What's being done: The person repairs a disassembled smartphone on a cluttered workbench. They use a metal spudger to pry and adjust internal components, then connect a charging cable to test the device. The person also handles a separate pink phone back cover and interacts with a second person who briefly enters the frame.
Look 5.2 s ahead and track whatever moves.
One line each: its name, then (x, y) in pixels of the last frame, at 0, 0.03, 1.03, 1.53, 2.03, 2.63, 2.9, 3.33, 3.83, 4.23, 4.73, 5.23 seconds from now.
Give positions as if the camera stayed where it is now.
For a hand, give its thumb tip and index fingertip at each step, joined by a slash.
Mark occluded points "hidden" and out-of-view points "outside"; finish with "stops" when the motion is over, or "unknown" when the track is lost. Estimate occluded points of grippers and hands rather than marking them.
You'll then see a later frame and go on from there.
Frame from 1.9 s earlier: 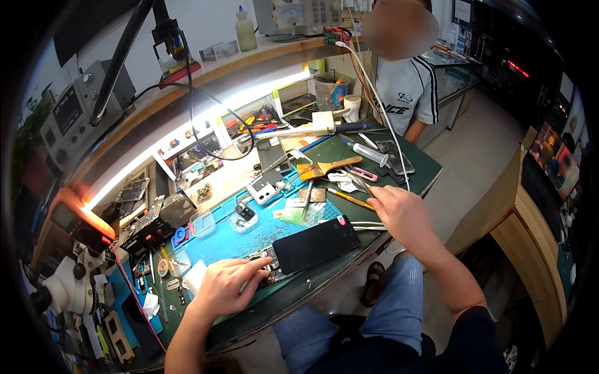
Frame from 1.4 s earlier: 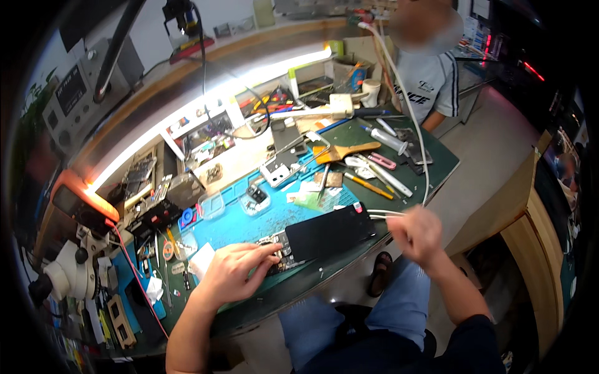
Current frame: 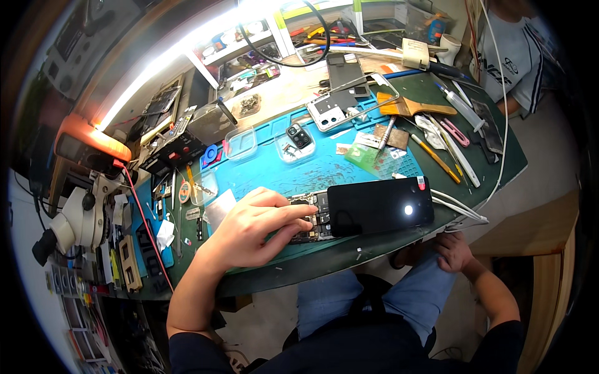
left hand: (299, 228)/(314, 210) (299, 228)/(314, 210) (300, 225)/(315, 208) (296, 227)/(313, 208) (295, 225)/(311, 210) (291, 225)/(310, 208) (290, 224)/(309, 208) (290, 223)/(308, 207) (291, 216)/(304, 203) (221, 178)/(251, 165) (272, 182)/(254, 193) (298, 198)/(279, 217)

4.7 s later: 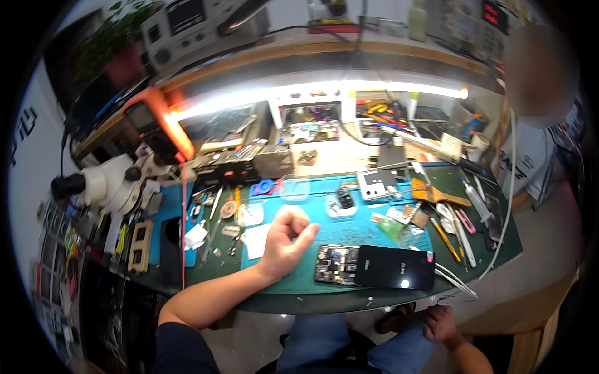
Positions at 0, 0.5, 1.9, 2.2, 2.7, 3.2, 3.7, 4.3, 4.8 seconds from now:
left hand: (313, 227)/(297, 232) (336, 246)/(312, 257) (330, 242)/(339, 215) (334, 243)/(335, 207) (335, 245)/(339, 211) (335, 245)/(340, 212) (330, 247)/(341, 226) (326, 245)/(338, 228) (325, 246)/(338, 229)
right hand: (424, 331)/(422, 318) (425, 327)/(423, 317) (434, 321)/(433, 313) stops

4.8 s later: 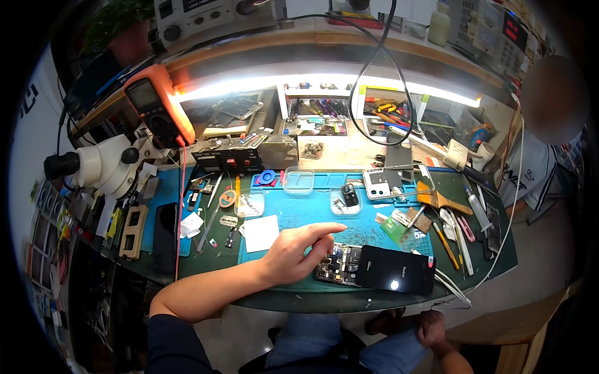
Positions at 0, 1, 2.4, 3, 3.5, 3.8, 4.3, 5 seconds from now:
left hand: (327, 243)/(342, 226) (323, 237)/(338, 224) (318, 228)/(329, 213) (314, 223)/(324, 209) stops

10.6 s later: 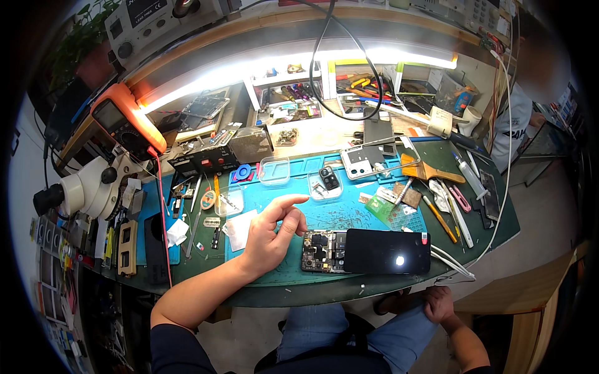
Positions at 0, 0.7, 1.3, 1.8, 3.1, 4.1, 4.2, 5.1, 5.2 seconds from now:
left hand: (297, 215)/(306, 199) (290, 213)/(300, 198) (273, 207)/(284, 197) (261, 195)/(264, 210) (254, 192)/(262, 175) (241, 196)/(261, 202) (253, 195)/(260, 185) (268, 199)/(257, 161) (263, 196)/(256, 160)
right hand: (426, 305)/(424, 298) (425, 306)/(423, 298) (421, 304)/(420, 296) (417, 302)/(416, 296) (416, 300)/(414, 295) (414, 301)/(412, 288) (414, 301)/(412, 290) (416, 300)/(416, 295) unknown

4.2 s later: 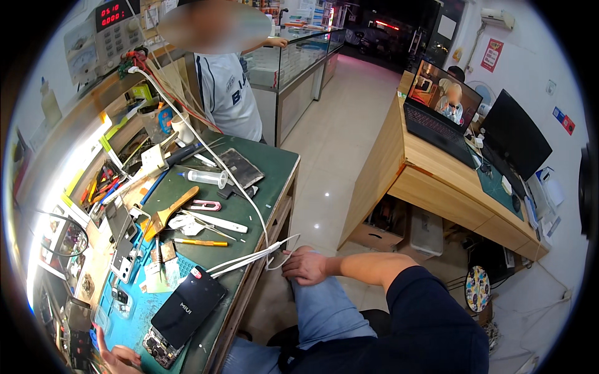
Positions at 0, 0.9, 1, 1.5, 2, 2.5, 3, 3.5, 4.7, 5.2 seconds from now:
left hand: (106, 350)/(107, 337) (115, 343)/(88, 325) (111, 344)/(87, 325) (116, 341)/(91, 326) (114, 342)/(92, 326) (113, 343)/(92, 324) (119, 344)/(94, 324) (123, 343)/(104, 325) (122, 342)/(115, 327) (197, 359)/(142, 318)

